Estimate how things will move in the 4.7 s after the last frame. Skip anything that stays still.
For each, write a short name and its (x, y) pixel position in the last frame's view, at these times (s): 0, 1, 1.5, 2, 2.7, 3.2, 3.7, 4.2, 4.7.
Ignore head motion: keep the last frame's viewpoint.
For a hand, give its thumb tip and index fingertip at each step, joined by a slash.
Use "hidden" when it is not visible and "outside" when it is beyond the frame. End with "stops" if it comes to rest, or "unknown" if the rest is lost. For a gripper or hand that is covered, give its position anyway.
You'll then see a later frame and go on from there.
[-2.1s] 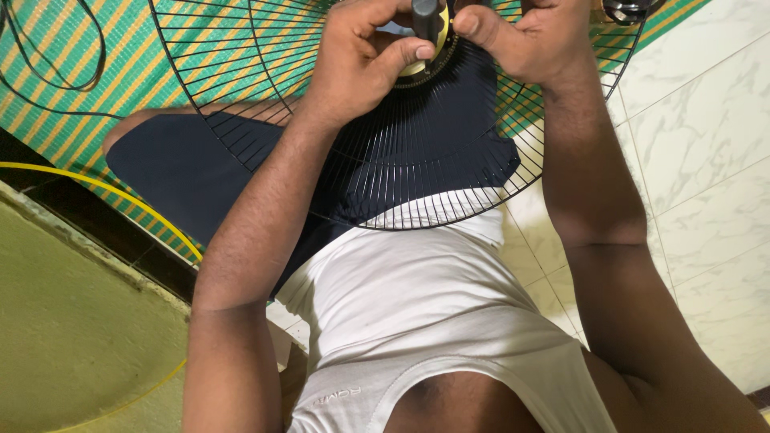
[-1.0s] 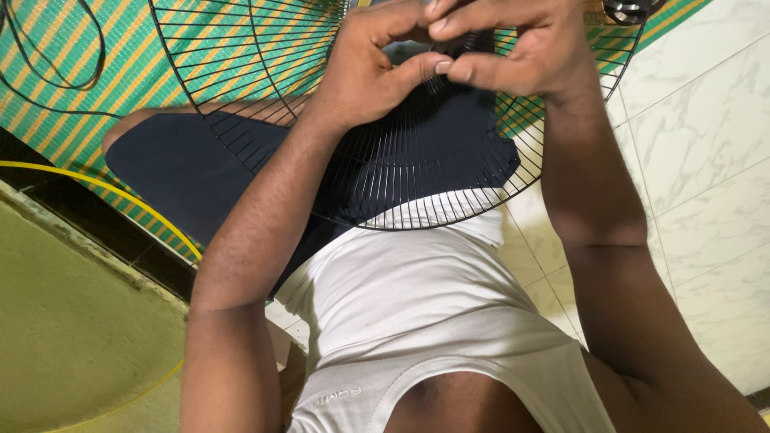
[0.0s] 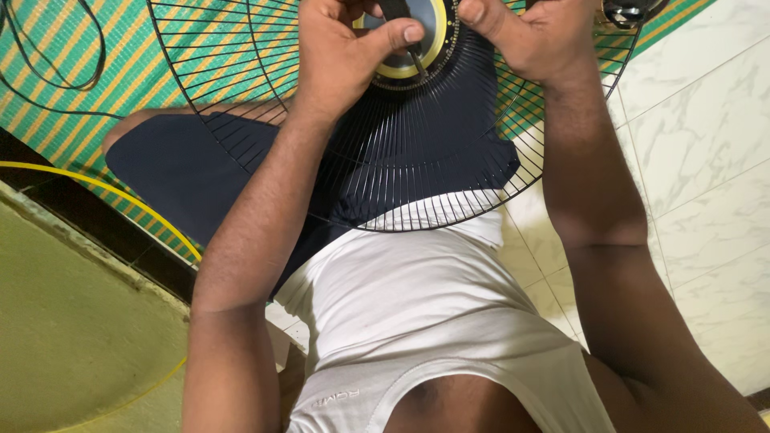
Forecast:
black-handled screwdriver: (399, 20) (417, 32) (423, 37) (442, 65) (435, 66) (438, 61) (439, 60) (408, 27) (400, 27)
left hand: (414, 28)/(384, 22) (446, 68)/(422, 19) (449, 70)/(424, 23) (463, 91)/(441, 47) (452, 88)/(448, 52) (447, 78)/(440, 46) (448, 77)/(447, 50) (421, 39)/(415, 16) (412, 32)/(407, 17)

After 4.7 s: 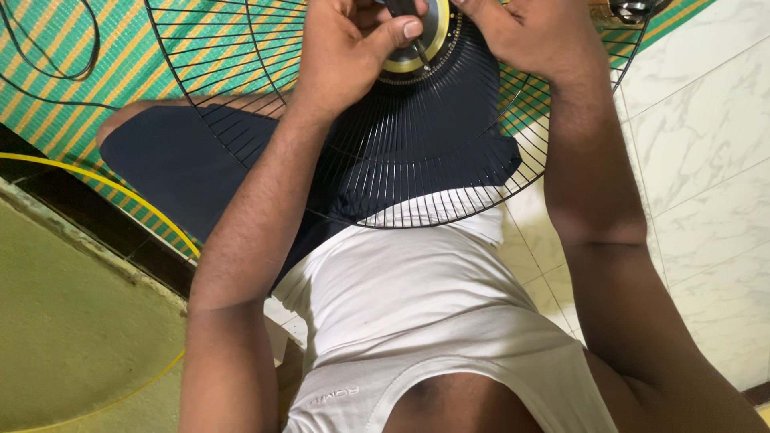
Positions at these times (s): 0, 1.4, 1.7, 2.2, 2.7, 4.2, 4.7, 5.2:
black wire fan grille with yellow-ringed hub: (401, 26) (397, 22) (398, 24) (398, 24) (396, 26) (402, 29) (406, 22) outside
black-handled screwdriver: (405, 16) (440, 57) (445, 58) (445, 56) (439, 49) (393, 20) (424, 45) (418, 12)
left hand: (417, 21)/(413, 6) (450, 79)/(454, 30) (452, 76)/(452, 40) (457, 77)/(448, 47) (458, 73)/(445, 38) outside/(396, 23) (442, 76)/(429, 49) (443, 45)/(432, 24)
right hand: outside/(473, 12) (451, 73)/(466, 41) (450, 90)/(462, 55) (445, 73)/(454, 45) (445, 76)/(449, 42) (433, 75)/(431, 58) unknown

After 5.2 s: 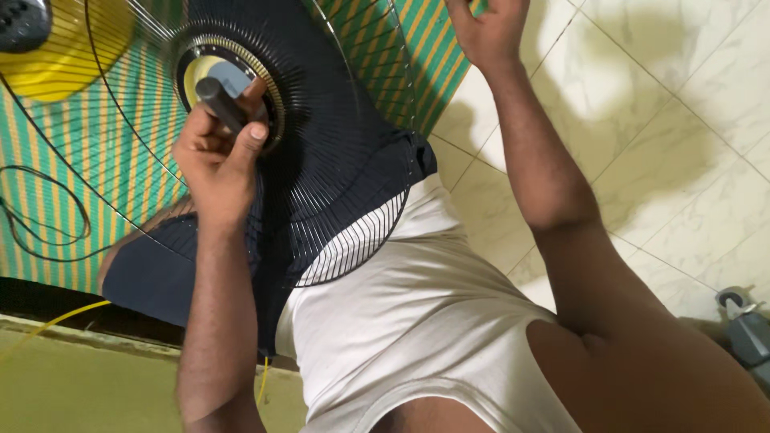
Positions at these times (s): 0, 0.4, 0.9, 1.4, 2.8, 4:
black wire fan grille with yellow-ringed hub: (225, 90) (224, 77) (235, 80) (244, 103) (204, 107) (219, 94)
black-handled screwdriver: (225, 108) (217, 98) (245, 101) (284, 117) (165, 92) hidden
left hand: (265, 121)/(248, 108) (260, 115)/(243, 104) (282, 118)/(267, 102) (303, 132)/(291, 118) (181, 103)/(186, 80) (324, 142)/(301, 97)
right hand: outside (439, 16)/(443, 6) outside/(376, 8) outside (241, 102)/(222, 82) outside

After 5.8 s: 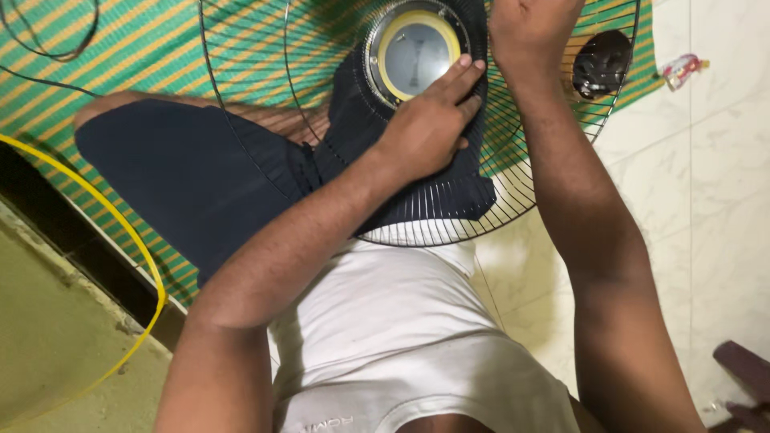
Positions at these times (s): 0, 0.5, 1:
left hand: (462, 144)/(479, 102) (446, 108)/(427, 13) (447, 109)/(417, 10)

